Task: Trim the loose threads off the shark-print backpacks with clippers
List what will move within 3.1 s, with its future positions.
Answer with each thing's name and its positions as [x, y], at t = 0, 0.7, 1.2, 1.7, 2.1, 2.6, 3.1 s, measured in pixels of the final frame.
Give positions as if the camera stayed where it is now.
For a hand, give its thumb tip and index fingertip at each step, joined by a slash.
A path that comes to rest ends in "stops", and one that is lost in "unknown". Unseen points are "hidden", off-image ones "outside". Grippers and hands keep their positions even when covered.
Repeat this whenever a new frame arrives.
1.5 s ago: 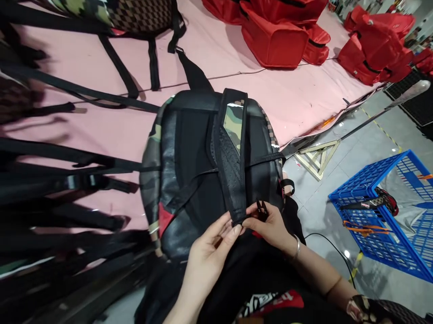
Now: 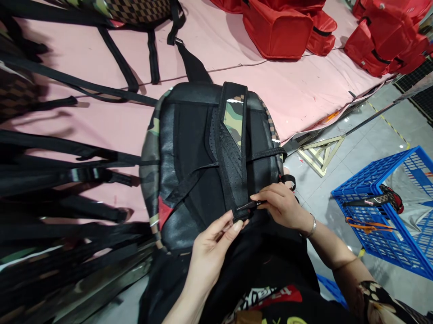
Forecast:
black thread clippers with red ribbon: [253, 206] [268, 194] [252, 190] [257, 190] [252, 192] [263, 211] [254, 212]
left hand: [241, 224]/[235, 211] [237, 223]/[240, 213] [233, 221]/[234, 211] [238, 224]/[238, 219] [253, 225]/[236, 218] [238, 221]/[239, 210] [241, 222]/[237, 211]
right hand: [260, 203]/[253, 199] [261, 198]/[255, 190] [234, 197]/[250, 200] [241, 197]/[253, 199] [232, 200]/[245, 201] [267, 213]/[261, 205] [260, 213]/[255, 208]

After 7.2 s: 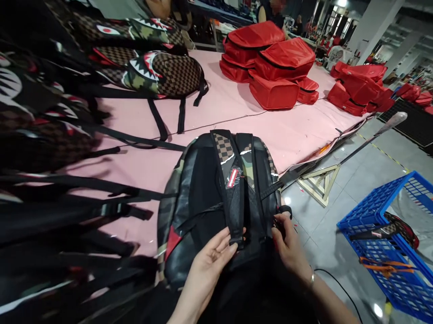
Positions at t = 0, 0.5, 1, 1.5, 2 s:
black thread clippers with red ribbon: [278, 225] [257, 228] [241, 243] [249, 231] [242, 235]
left hand: [237, 243]/[233, 227] [231, 248]/[224, 229] [227, 252]/[222, 232] [222, 253]/[217, 232] [225, 253]/[218, 232]
right hand: [274, 230]/[273, 220] [247, 238]/[247, 222] [233, 247]/[230, 250] [253, 233]/[249, 229] [243, 237]/[241, 234]

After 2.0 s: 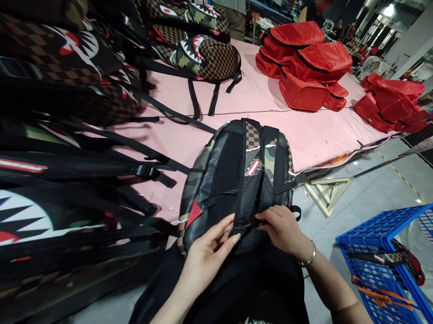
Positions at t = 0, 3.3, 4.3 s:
black camo and checkered backpack: [238, 185] [228, 203] [243, 186]
left hand: [242, 235]/[235, 215] [230, 244]/[237, 237] [241, 235]/[237, 227]

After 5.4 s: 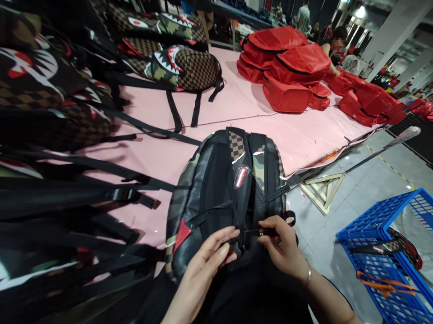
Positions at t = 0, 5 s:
black thread clippers with red ribbon: [261, 232] [248, 217]
right hand: [261, 236]/[259, 227] [252, 220]/[244, 219]

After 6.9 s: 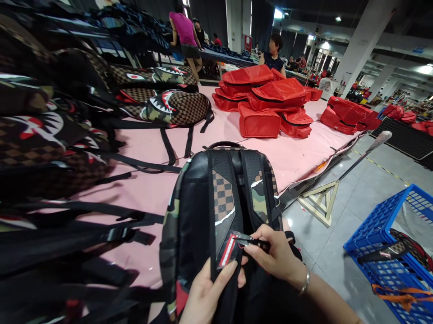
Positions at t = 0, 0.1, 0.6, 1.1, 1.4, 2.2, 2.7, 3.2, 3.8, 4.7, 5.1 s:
black camo and checkered backpack: [223, 232] [223, 233] [221, 233] [221, 234] [220, 235] [216, 238] [217, 239] [218, 240] [215, 241] stops
black thread clippers with red ribbon: [254, 242] [254, 242] [257, 238] [257, 234] [254, 223] [244, 218] [238, 218] [233, 223] [224, 243] [235, 216] [234, 225]
left hand: [237, 260]/[239, 257] [237, 261]/[239, 258] [235, 260]/[237, 258] [233, 261]/[236, 260] [231, 263]/[235, 261] [232, 269]/[232, 265] [233, 269]/[234, 266] [233, 269]/[235, 265] [232, 267]/[233, 258] [226, 272]/[229, 270] [227, 272]/[230, 271]
right hand: [247, 249]/[251, 247] [246, 248]/[250, 247] [249, 247]/[253, 243] [246, 237]/[249, 236] [250, 234]/[251, 224] [245, 231]/[245, 219] [238, 231]/[240, 221] [235, 237]/[236, 225] [226, 257]/[230, 241] [238, 224]/[235, 211] [238, 231]/[235, 219]

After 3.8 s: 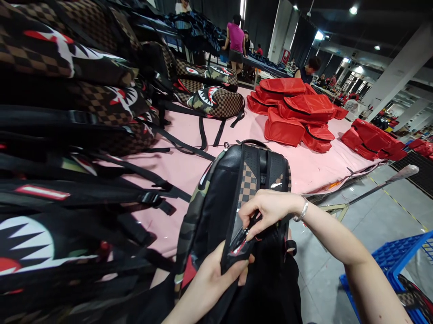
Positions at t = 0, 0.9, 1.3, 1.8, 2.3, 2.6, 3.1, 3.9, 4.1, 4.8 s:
black thread clippers with red ribbon: [246, 230] [258, 209] [256, 217] [255, 218] [254, 220] [250, 227] [244, 234] [262, 242] [278, 213] [244, 255]
left hand: [247, 256]/[247, 248] [243, 258]/[244, 258] [244, 259]/[245, 259] [245, 257]/[245, 259] [246, 257]/[246, 256] [247, 257]/[247, 256] [247, 255]/[245, 246] [253, 236]/[249, 227] [254, 232]/[251, 227] [255, 232]/[245, 212]
right hand: [246, 243]/[250, 230] [261, 217]/[258, 205] [259, 224]/[257, 212] [257, 226]/[255, 217] [259, 226]/[256, 217] [254, 232]/[252, 223] [249, 241]/[248, 231] [264, 241]/[261, 234] [267, 221]/[268, 209] [244, 252]/[240, 257]

